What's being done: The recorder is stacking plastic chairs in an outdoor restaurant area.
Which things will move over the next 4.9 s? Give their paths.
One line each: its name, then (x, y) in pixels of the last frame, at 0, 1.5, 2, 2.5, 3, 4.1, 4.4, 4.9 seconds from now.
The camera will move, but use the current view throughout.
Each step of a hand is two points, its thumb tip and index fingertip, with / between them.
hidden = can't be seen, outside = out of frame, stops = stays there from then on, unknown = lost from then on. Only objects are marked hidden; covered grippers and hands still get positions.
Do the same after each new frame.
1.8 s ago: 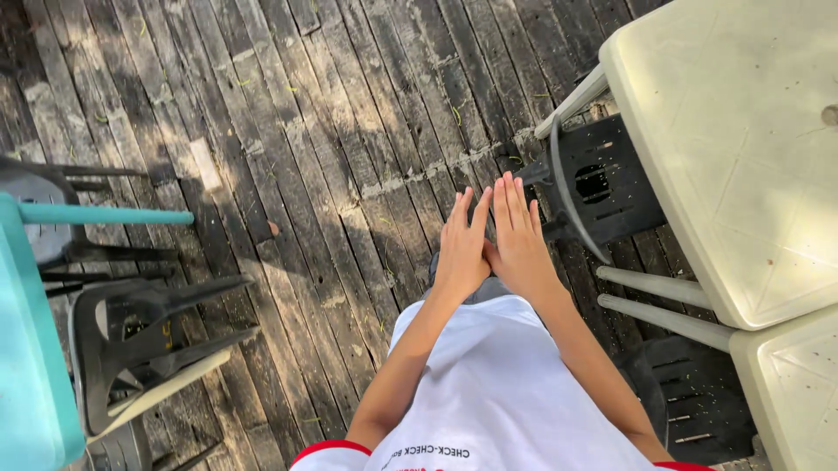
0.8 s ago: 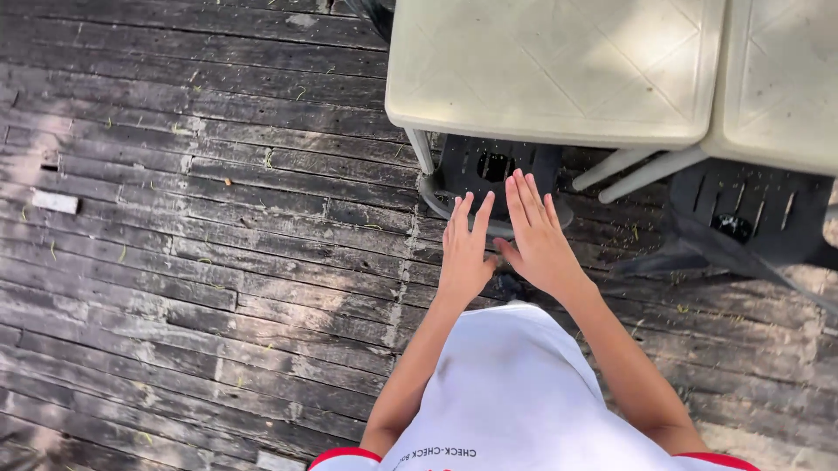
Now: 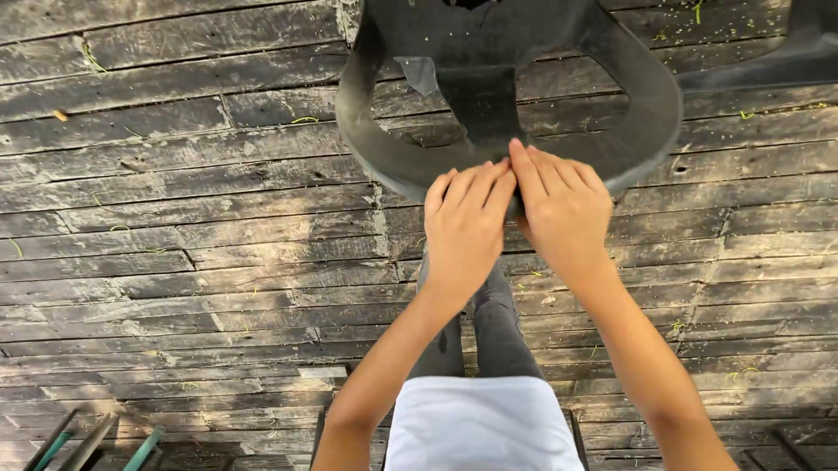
black plastic chair: (487, 59) (619, 216) (696, 222) (687, 255) (617, 338) outside outside hidden
left hand: (495, 201)/(511, 170) (757, 337)/(786, 326) outside (760, 355)/(707, 363) (665, 467)/outside outside outside unknown
right hand: (522, 192)/(516, 138) (693, 340)/(701, 317) (722, 371)/(745, 370) (751, 364)/(775, 365) outside outside outside unknown

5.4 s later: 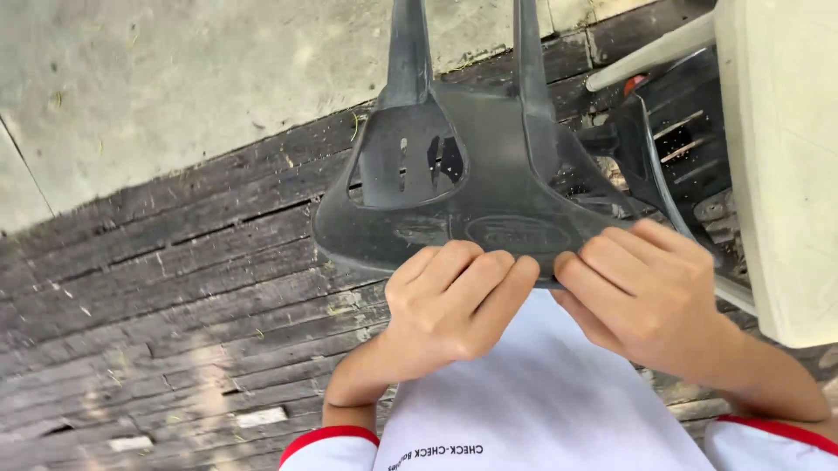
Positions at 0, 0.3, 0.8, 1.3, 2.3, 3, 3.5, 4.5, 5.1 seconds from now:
black plastic chair: (478, 164) outside outside hidden hidden hidden hidden hidden hidden
left hand: (497, 273)/(523, 258) (596, 27)/outside outside unknown
right hand: (555, 278)/(569, 268) (641, 69)/(655, 50) outside unknown

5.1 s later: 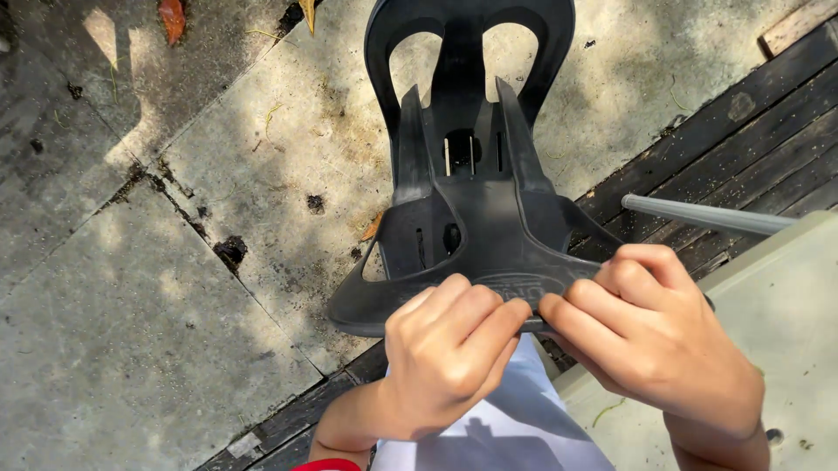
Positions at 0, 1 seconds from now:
black plastic chair: (482, 225) outside
left hand: (513, 331)/(524, 304) outside
right hand: (558, 326)/(543, 293) (523, 11)/outside

